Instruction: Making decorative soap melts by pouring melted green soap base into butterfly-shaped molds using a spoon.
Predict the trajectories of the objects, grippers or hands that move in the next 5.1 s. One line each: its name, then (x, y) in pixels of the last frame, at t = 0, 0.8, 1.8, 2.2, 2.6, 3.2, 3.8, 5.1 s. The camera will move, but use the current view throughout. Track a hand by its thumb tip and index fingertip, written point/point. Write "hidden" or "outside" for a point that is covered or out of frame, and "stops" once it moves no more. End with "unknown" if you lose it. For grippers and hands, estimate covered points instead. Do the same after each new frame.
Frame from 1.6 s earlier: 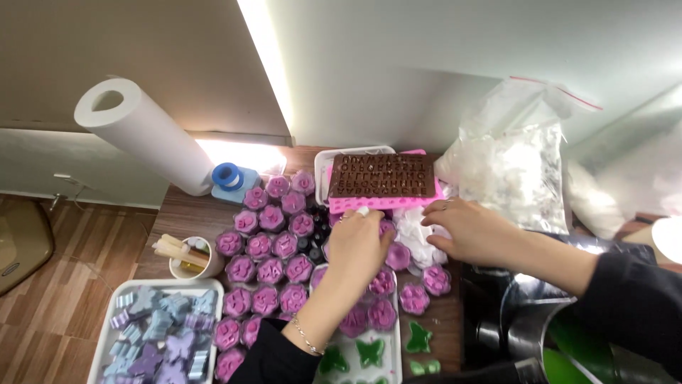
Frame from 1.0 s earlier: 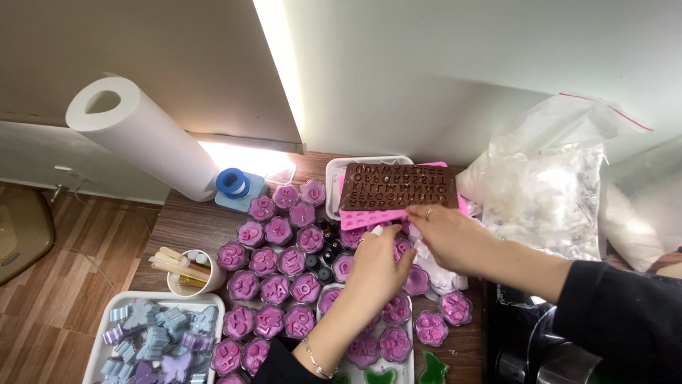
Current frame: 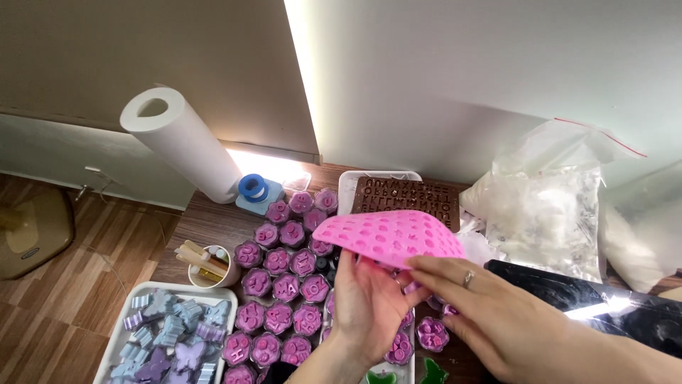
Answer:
pink silicone mold: (390, 237) outside outside outside outside outside outside outside
left hand: (346, 240)/(402, 234) outside outside outside outside outside outside outside
right hand: (447, 325)/(415, 277) outside outside outside outside outside outside outside

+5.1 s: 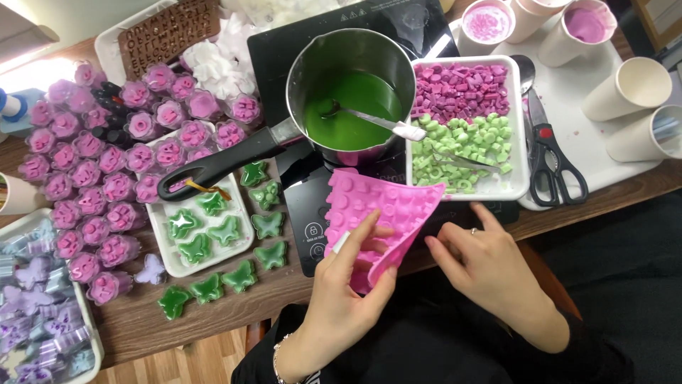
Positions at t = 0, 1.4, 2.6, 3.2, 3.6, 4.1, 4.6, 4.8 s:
pink silicone mold: (375, 222) (349, 215) (319, 237) (349, 231) stops
left hand: (391, 271)/(377, 210) (372, 253)/(367, 221) (264, 274)/(247, 274) (285, 267)/(276, 259) (290, 252)/(274, 227) (271, 186)/(278, 168) (246, 170)/(256, 157) (239, 176)/(246, 160)
right hand: (430, 244)/(447, 253) (420, 242)/(435, 248) (372, 273)/(378, 276) (388, 278)/(397, 277) (394, 278)/(395, 266) (422, 170)/(426, 133) (428, 145)/(436, 127) (440, 137)/(448, 129)

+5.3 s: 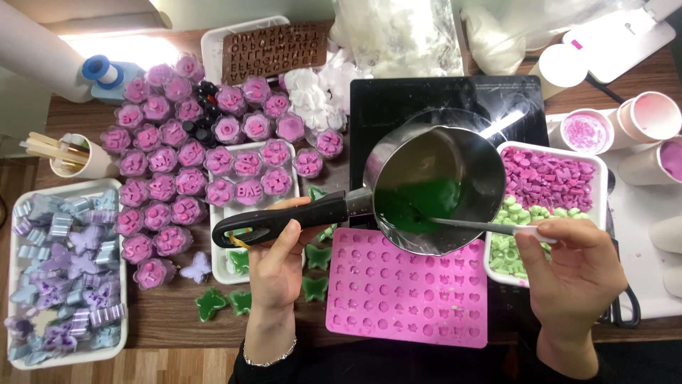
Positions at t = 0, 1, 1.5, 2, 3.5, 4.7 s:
long metal spoon: (480, 225) (498, 229) (491, 245) (491, 232) (504, 243) (531, 260)
left hand: (295, 224)/(304, 202) (299, 241)/(298, 219) (297, 240)/(298, 220) (289, 233)/(296, 214) (290, 239)/(296, 220) (304, 239)/(308, 219)
right hand: (527, 235)/(545, 231) (521, 237)/(524, 240) (522, 242)/(514, 241) (530, 240)/(530, 238) (584, 254)/(569, 260) (618, 276)/(603, 282)

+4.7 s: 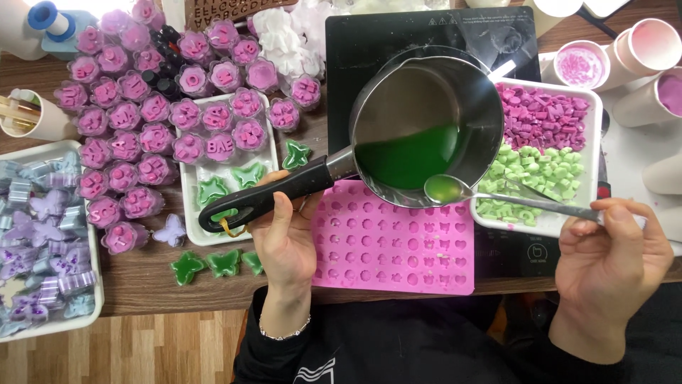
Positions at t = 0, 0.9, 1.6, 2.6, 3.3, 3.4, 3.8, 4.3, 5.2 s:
long metal spoon: (522, 202) (517, 235) (519, 238) (521, 229) (510, 250) (505, 254) (499, 255) (499, 255) (505, 250)
right hand: (613, 212)/(597, 220) (588, 241)/(571, 245) (587, 243)/(569, 248) (590, 235)/(572, 240) (561, 265)/(561, 259) (549, 269)/(553, 262) (543, 270)/(548, 265) (540, 265)/(545, 262) (550, 265)/(553, 261)

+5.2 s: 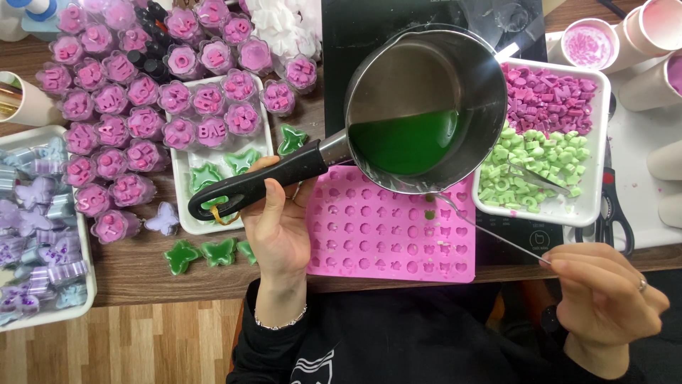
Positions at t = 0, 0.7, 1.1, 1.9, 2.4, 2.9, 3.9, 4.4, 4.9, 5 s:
steel saucepan with black handle: (426, 112) (425, 111) (425, 114) (435, 125) (433, 125) (426, 111) (425, 104) stops
long metal spoon: (511, 243) (517, 241) (520, 246) (497, 172) (496, 170) (545, 197) (529, 230) (531, 230) (542, 231) (546, 231)
left hand: (270, 180)/(275, 159) (269, 181)/(273, 161) (268, 182)/(273, 161) (281, 190)/(282, 168) (279, 190)/(280, 169) (273, 186)/(275, 166) stops
right hand: (559, 259)/(561, 255) (565, 257)/(569, 252) (583, 276)/(596, 263) (548, 168)/(535, 171) (573, 170)/(557, 172) (628, 199)/(612, 211) (601, 226)/(583, 234) (603, 229)/(586, 236) (617, 225)/(599, 234) (622, 229)/(604, 238)

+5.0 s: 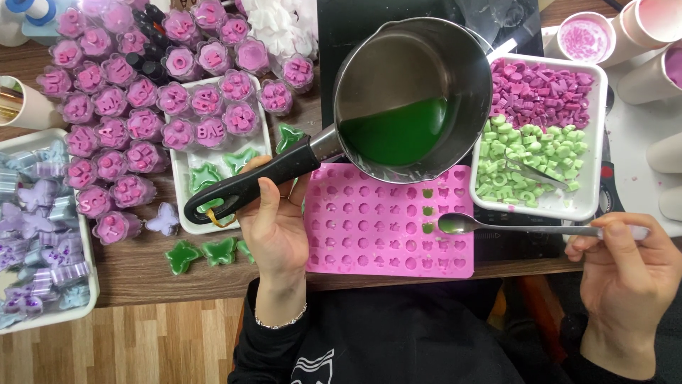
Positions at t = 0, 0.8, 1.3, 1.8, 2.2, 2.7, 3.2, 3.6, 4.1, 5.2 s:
steel saucepan with black handle: (412, 100) (413, 102) (414, 104) (414, 103) (420, 117) (423, 120) (418, 115) (416, 104) stops
long metal spoon: (540, 228) (528, 260) (517, 259) (554, 222) (491, 172) (485, 164) (534, 190) (542, 220) (542, 233) (546, 229)
left hand: (264, 180)/(267, 160) (266, 180)/(268, 161) (266, 180)/(269, 162) (265, 181)/(268, 162) (270, 188)/(271, 168) (273, 191)/(273, 170) (268, 188)/(269, 168) (267, 185)/(270, 164) stops
right hand: (615, 224)/(598, 234) (598, 274)/(604, 272) (581, 271)/(583, 268) (665, 253)/(648, 265) (550, 168)/(539, 172) (560, 160)/(543, 164) (621, 190)/(604, 201) (622, 221)/(603, 231) (619, 229)/(600, 240) (623, 239)/(607, 244)

